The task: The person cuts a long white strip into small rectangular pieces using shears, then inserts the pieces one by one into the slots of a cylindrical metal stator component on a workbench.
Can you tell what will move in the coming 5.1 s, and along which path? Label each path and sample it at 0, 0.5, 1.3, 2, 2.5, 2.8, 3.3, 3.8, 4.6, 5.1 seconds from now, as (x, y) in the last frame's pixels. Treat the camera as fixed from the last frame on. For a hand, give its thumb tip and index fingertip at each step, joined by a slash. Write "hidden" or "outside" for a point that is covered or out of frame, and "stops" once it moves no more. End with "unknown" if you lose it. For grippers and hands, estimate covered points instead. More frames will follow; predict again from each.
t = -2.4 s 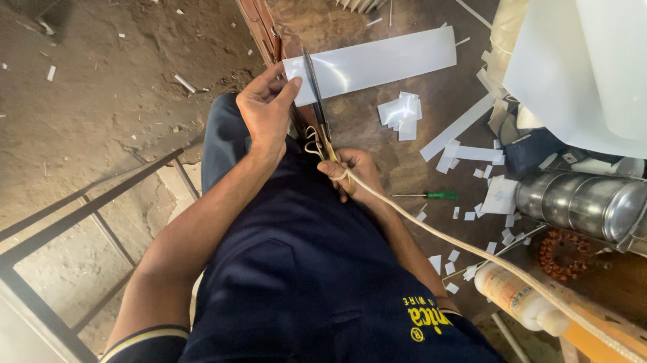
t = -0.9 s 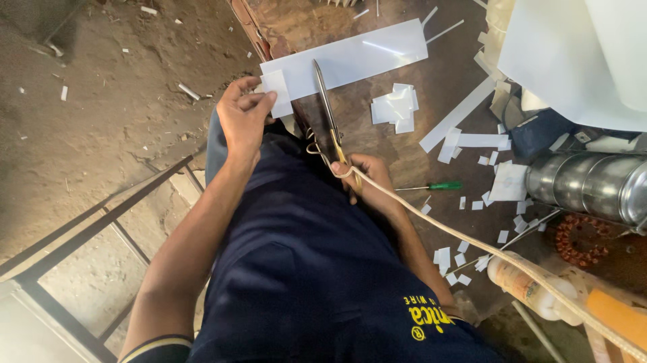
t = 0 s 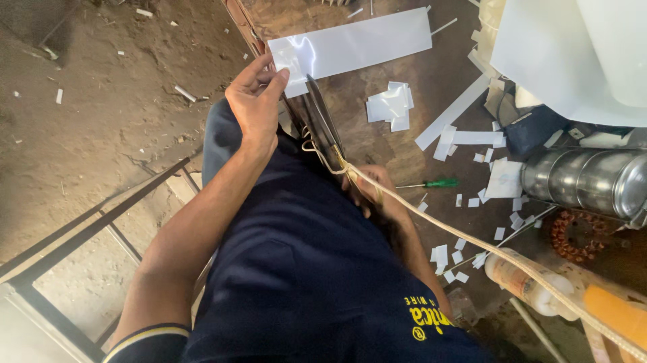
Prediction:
brass-handled shears: (337, 149) (322, 125) (320, 128) (318, 121) (317, 123) (336, 114) (353, 117) (336, 126) (352, 150) (326, 126)
long white plastic strip: (352, 46) (355, 51) (352, 53) (352, 55) (352, 57) (380, 50) (380, 50) (349, 53) (345, 44) (350, 47)
small white template piece: (290, 74) (295, 79) (293, 79) (290, 77) (290, 78) (305, 77) (290, 84) (275, 90) (291, 74) (294, 74)
left hand: (285, 72)/(272, 53) (290, 80)/(277, 60) (288, 79)/(275, 59) (288, 78)/(276, 58) (287, 79)/(274, 59) (301, 76)/(290, 58) (328, 86)/(340, 71) (274, 89)/(272, 78) (286, 73)/(274, 55) (289, 75)/(278, 56)
right hand: (357, 177)/(346, 189) (333, 153)/(327, 169) (319, 162)/(329, 174) (326, 152)/(328, 169) (316, 159)/(326, 170) (329, 155)/(335, 166) (347, 163)/(348, 168) (336, 155)/(339, 169) (382, 179)/(364, 182) (345, 155)/(333, 168)

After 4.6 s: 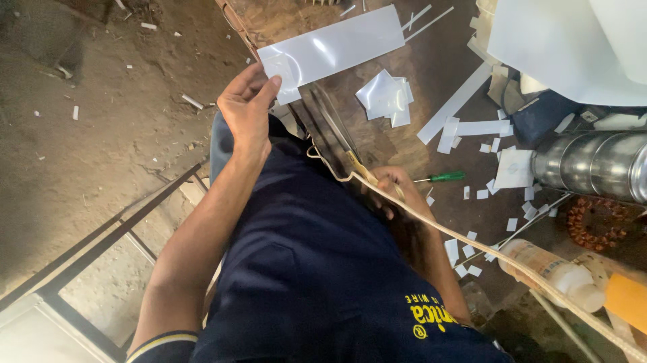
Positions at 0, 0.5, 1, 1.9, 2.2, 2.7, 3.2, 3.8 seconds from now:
brass-handled shears: (350, 153) (322, 130) (316, 126) (318, 135) (317, 131) (315, 120) (330, 113) (388, 120)
long white plastic strip: (333, 48) (338, 51) (339, 53) (339, 59) (340, 56) (345, 61) (353, 59) (353, 59)
small white template piece: (283, 81) (286, 80) (285, 82) (283, 78) (283, 76) (287, 80) (300, 76) (300, 64)
left hand: (278, 80)/(265, 62) (281, 81)/(269, 63) (283, 84)/(271, 65) (280, 77)/(269, 63) (282, 78)/(269, 63) (286, 82)/(276, 65) (294, 76)/(285, 60) (299, 66)/(299, 45)
right hand: (381, 182)/(365, 184) (342, 159)/(332, 172) (326, 157)/(327, 170) (321, 168)/(332, 179) (329, 160)/(330, 176) (316, 158)/(326, 169) (323, 157)/(331, 162) (367, 165)/(372, 171)

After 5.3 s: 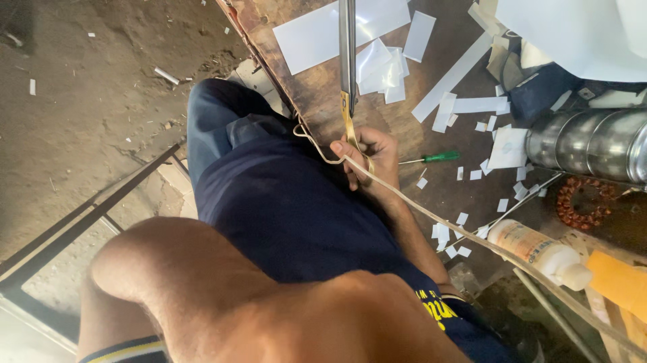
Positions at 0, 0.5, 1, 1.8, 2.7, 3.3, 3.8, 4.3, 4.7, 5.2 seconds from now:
brass-handled shears: (348, 99) (347, 96) (353, 48) (351, 99) (328, 115) (316, 121) (335, 126) (304, 113) (298, 108) (297, 112)
long white plastic strip: (334, 30) (334, 30) (334, 30) (334, 30) (321, 34) (310, 29) (300, 23) (305, 27) (305, 30) (305, 34)
small white template piece: hidden hidden (363, 139) hidden (273, 81) (269, 72) (256, 56) (260, 57) (260, 61) (260, 63)
left hand: (424, 332)/(452, 327) (424, 318)/(450, 308) (344, 135)/(345, 100) (232, 12)/outside (259, 84)/(266, 68) (266, 75)/(251, 64) (251, 58)/(236, 41) (256, 60)/(244, 43) (257, 64)/(245, 45) (258, 67)/(246, 48)
right hand: (334, 143)/(341, 152) (335, 141)/(342, 150) (349, 149)/(348, 152) (342, 142)/(347, 154) (329, 148)/(339, 164) (320, 151)/(331, 167) (380, 173)/(347, 170) (326, 140)/(321, 160) (314, 138)/(314, 158) (302, 151)/(316, 163)

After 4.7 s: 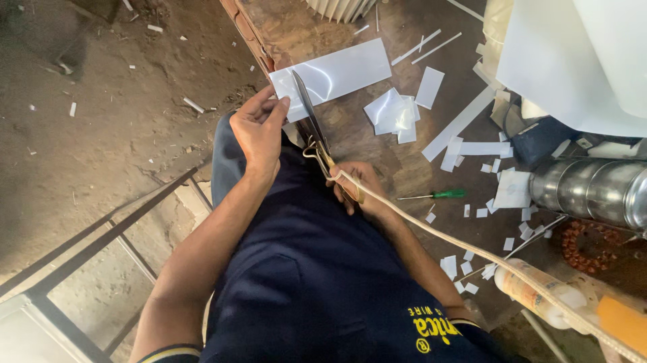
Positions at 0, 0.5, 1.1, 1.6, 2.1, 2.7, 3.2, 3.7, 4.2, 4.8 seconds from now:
brass-handled shears: (319, 141) (318, 145) (322, 147) (322, 146) (320, 143) (345, 132) (365, 137) (345, 153) (348, 153) (334, 165)
long white plastic strip: (332, 75) (330, 78) (328, 85) (333, 90) (331, 90) (357, 81) (357, 81) (332, 90) (328, 95) (321, 82)
small white template piece: (289, 98) (289, 100) (289, 96) (294, 99) (292, 101) (305, 95) (335, 113) (286, 121) (294, 111) (290, 98)
left hand: (286, 101)/(277, 84) (287, 103)/(278, 86) (285, 95)/(275, 82) (290, 101)/(281, 85) (289, 104)/(280, 87) (301, 94)/(290, 78) (326, 107)/(329, 92) (285, 123)/(281, 114) (291, 115)/(280, 101) (285, 102)/(276, 84)
right hand: (333, 169)/(331, 187) (321, 180)/(333, 192) (327, 180)/(334, 194) (329, 171)/(333, 188) (319, 178)/(332, 191) (336, 172)/(339, 183) (354, 178)/(356, 190) (347, 183)/(349, 200) (359, 186)/(353, 194) (357, 192)/(345, 203)

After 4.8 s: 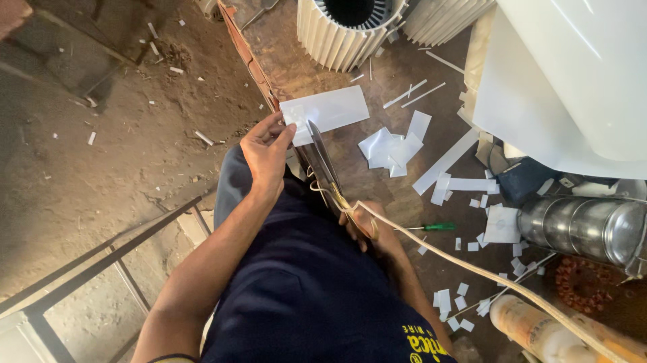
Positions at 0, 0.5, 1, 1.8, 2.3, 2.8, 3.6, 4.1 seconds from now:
brass-handled shears: (335, 185) (323, 172) (322, 173) (323, 175) (319, 162) (322, 162) (346, 154) (335, 166)
long white plastic strip: (326, 110) (323, 113) (325, 115) (325, 115) (329, 122) (331, 122) (342, 110) (328, 115)
small white template piece: (297, 124) (295, 126) (296, 127) (293, 124) (296, 129) (299, 130) (328, 136) (307, 145)
left hand: (293, 127)/(285, 112) (291, 128)/(284, 112) (292, 130)/(286, 116) (289, 123)/(283, 111) (293, 131)/(287, 119) (295, 131)/(288, 118) (326, 127)/(326, 118) (291, 150)/(303, 126)
right hand: (356, 210)/(345, 222) (334, 194)/(330, 211) (323, 201)/(334, 217) (324, 204)/(334, 218) (325, 189)/(329, 206) (318, 197)/(328, 206) (341, 184)/(345, 195) (338, 195)/(341, 209)

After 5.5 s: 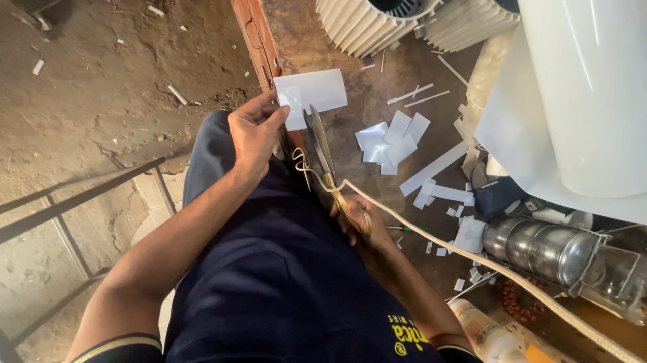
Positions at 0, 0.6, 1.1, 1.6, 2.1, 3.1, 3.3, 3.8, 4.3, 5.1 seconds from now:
brass-handled shears: (329, 175) (321, 163) (313, 155) (312, 157) (312, 160) (312, 153) (319, 149) (414, 150) (348, 153) (339, 156)
long white plastic strip: (311, 91) (316, 93) (313, 98) (310, 99) (314, 102) (318, 107) (334, 96) (334, 96) (334, 96) (318, 97)
small white template piece: (292, 108) (293, 107) (292, 113) (290, 113) (289, 104) (293, 108) (296, 105) (397, 119) (312, 130) (302, 112)
left hand: (286, 109)/(280, 91) (287, 108)/(281, 91) (287, 112)/(280, 93) (287, 112)/(279, 94) (285, 102)/(279, 87) (290, 108)/(282, 92) (290, 105)/(284, 91) (389, 113)/(392, 103) (302, 124)/(310, 111) (299, 109)/(295, 95)
right hand: (354, 201)/(336, 216) (340, 188)/(327, 202) (322, 188)/(318, 199) (308, 194)/(318, 199) (312, 191)/(316, 198) (305, 188)/(312, 198) (310, 183)/(315, 191) (391, 180)/(381, 191) (349, 180)/(352, 197) (337, 184)/(340, 198)

